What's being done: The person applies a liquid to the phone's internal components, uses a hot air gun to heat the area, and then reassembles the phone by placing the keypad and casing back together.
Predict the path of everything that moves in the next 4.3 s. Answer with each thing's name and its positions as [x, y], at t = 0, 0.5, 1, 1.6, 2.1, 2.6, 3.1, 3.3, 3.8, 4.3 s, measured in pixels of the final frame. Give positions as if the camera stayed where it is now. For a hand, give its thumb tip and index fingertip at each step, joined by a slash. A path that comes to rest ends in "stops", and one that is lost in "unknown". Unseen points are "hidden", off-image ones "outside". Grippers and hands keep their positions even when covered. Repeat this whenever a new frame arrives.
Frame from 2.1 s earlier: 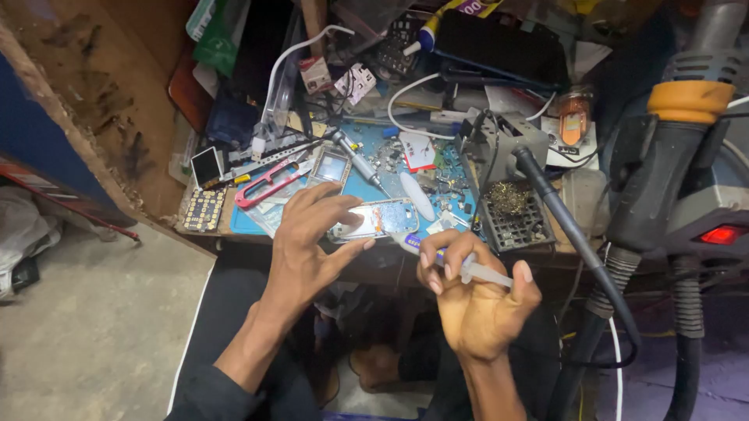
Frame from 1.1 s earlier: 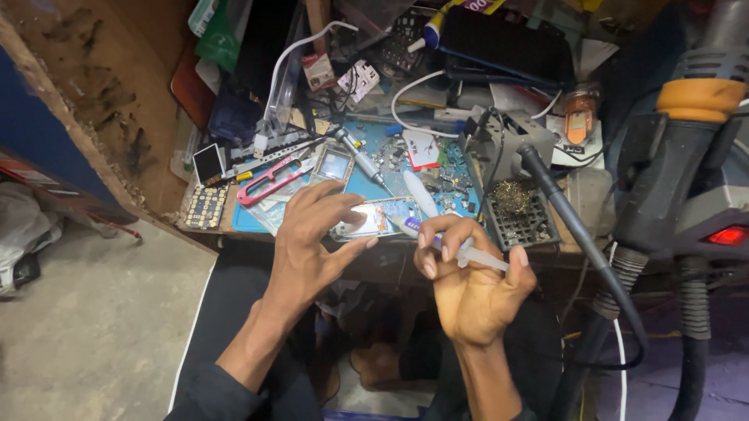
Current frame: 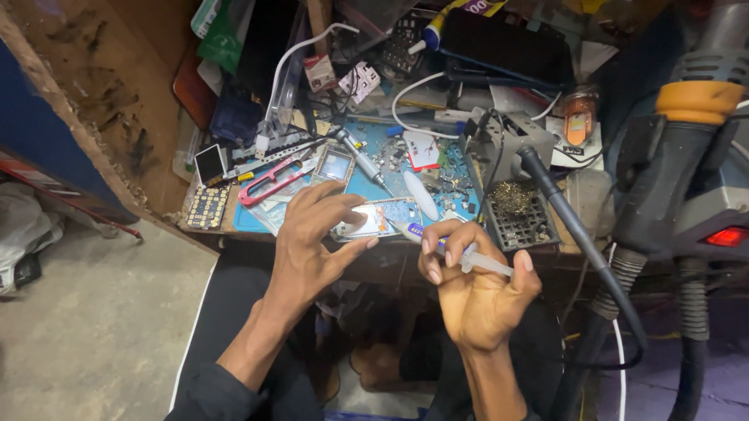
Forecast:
flux syringe with purple label: [451, 250] [453, 257] [455, 260] [429, 259] [383, 233] [358, 101] [351, 109] stops
dark grey soldering iron: [554, 196] [554, 196] [554, 196] [554, 196] [554, 196] [554, 196] [554, 196] [554, 196] [570, 238] [473, 274]
left hand: [372, 243]/[356, 220] [371, 243]/[357, 218] [371, 244]/[355, 211] [356, 235]/[345, 195] [379, 269]/[365, 231] [361, 131]/[339, 102] [451, 215]/[462, 178] [517, 238]/[549, 179] [557, 258]/[573, 227] [467, 299]/[485, 252]
right hand: [537, 255]/[456, 264] [539, 261]/[458, 271] [542, 266]/[460, 276] [463, 309]/[407, 242] [385, 313]/[416, 220] [405, 283]/[406, 236] [455, 278]/[445, 255] [477, 275]/[469, 256] [466, 282]/[458, 251] [478, 289]/[505, 248]

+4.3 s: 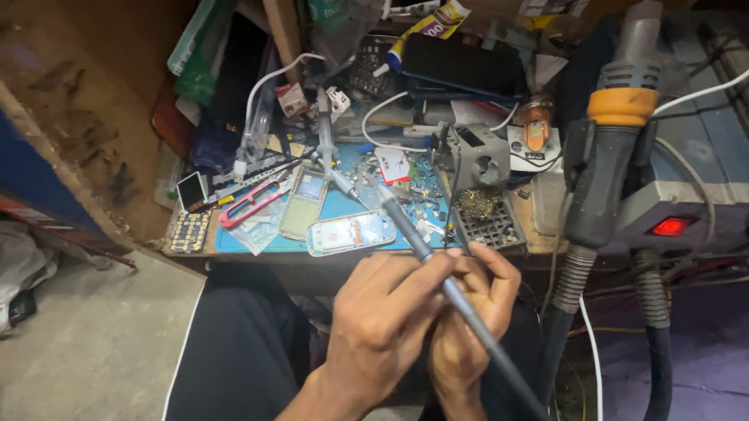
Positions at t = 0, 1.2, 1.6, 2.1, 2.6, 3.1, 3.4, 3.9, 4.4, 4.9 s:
dark grey soldering iron: [442, 278] [444, 291] [434, 292] [432, 293] [431, 296] [436, 296] [435, 295] [438, 294] [422, 292] [425, 290]
left hand: [440, 302]/[450, 256] [355, 256]/[332, 202] [356, 258]/[338, 217] [355, 254]/[335, 217] [355, 254]/[334, 216] [355, 251]/[335, 215] stops
right hand: [454, 293]/[479, 252] [426, 282]/[436, 265] [414, 284]/[422, 271] [411, 282]/[417, 271] [409, 284]/[422, 275] [412, 283]/[425, 274] [411, 283]/[423, 274] [416, 282]/[428, 272] [397, 281]/[408, 269] [399, 277]/[410, 267]

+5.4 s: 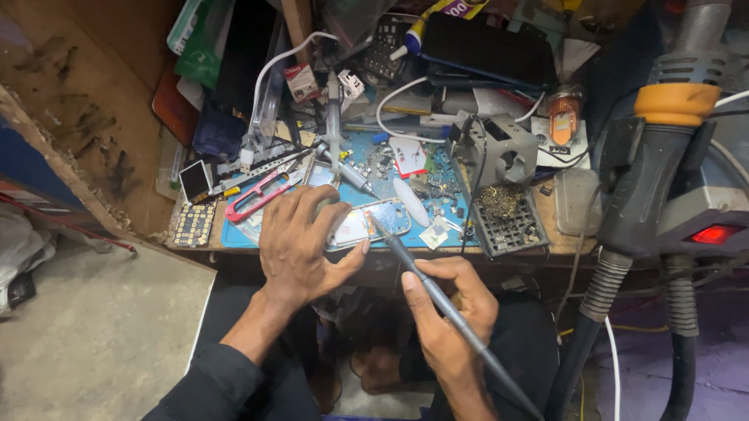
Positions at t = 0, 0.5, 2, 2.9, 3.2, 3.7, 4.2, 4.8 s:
dark grey soldering iron: [434, 291] [435, 291] [436, 295] [446, 298] [442, 299] [449, 298] [449, 302] [452, 305]
right hand: [408, 276]/[419, 266] [408, 277]/[419, 267] [410, 279]/[421, 271] [418, 281]/[429, 275] [417, 284]/[425, 278] [426, 281]/[436, 278] [423, 285]/[434, 281] [429, 287]/[437, 285]

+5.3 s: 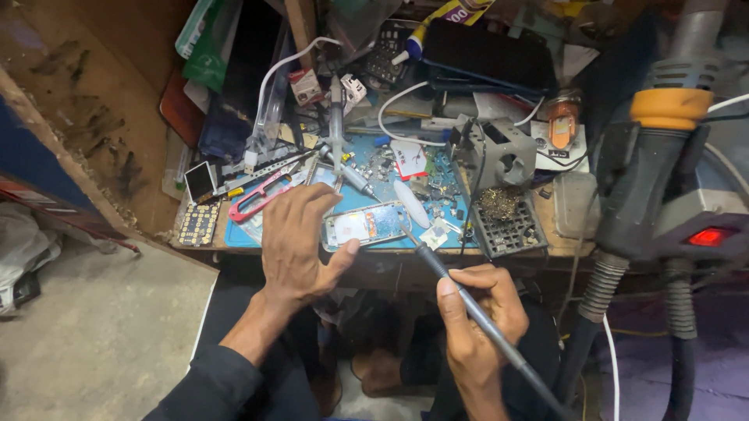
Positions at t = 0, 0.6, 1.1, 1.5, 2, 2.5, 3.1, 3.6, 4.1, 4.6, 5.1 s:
dark grey soldering iron: [470, 302] [455, 293] [443, 296] [436, 295] [448, 294] [446, 293] [448, 294] [446, 294] [448, 299] [455, 300] [456, 300]
left hand: [359, 240]/[335, 199] [350, 240]/[330, 202] [348, 246]/[340, 213] stops
right hand: [446, 283]/[456, 279] [426, 279]/[441, 263] [416, 282]/[426, 268] [410, 283]/[419, 270] [420, 278]/[430, 267] [420, 279]/[429, 268] [422, 280]/[431, 268] [420, 280]/[429, 268] [422, 283]/[429, 273] [428, 281]/[437, 275] [430, 282]/[438, 276]

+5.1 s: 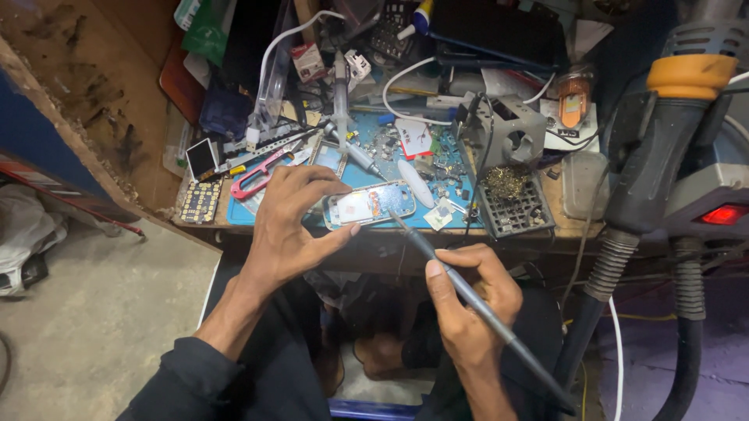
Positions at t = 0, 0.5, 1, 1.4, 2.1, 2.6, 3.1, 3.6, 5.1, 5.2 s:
dark grey soldering iron: [459, 282] [456, 287] [457, 286] [458, 283] [453, 283] [455, 279] [448, 277] [452, 275] [444, 270] [443, 270]
right hand: [433, 264]/[441, 258] [429, 267]/[436, 261] [429, 268]/[435, 263] [431, 265]/[438, 258] [425, 264]/[432, 255] [426, 260]/[435, 250] [419, 258]/[429, 248] [421, 255]/[431, 245] [413, 251]/[423, 242] [413, 252]/[423, 242]

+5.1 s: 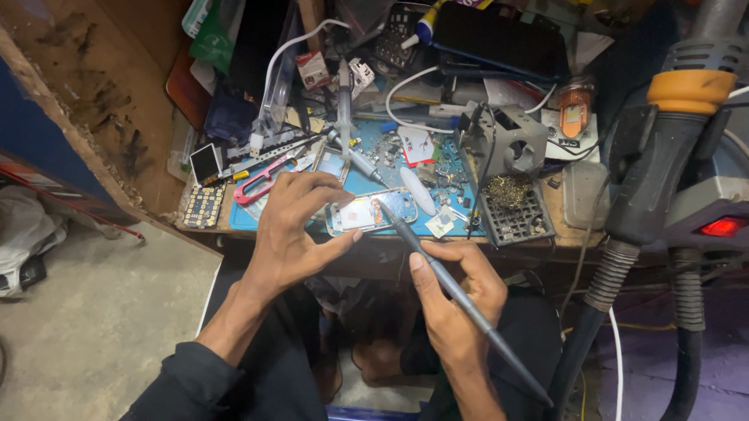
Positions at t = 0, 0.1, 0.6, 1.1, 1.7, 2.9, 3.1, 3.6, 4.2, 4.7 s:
right hand: [414, 258]/[424, 249] [414, 259]/[424, 249] [415, 259]/[424, 251] [415, 260]/[425, 251] [416, 261]/[425, 251] [417, 264]/[425, 256] [420, 264]/[428, 255] [422, 263]/[429, 255] [425, 267]/[432, 259] [423, 269]/[431, 263]

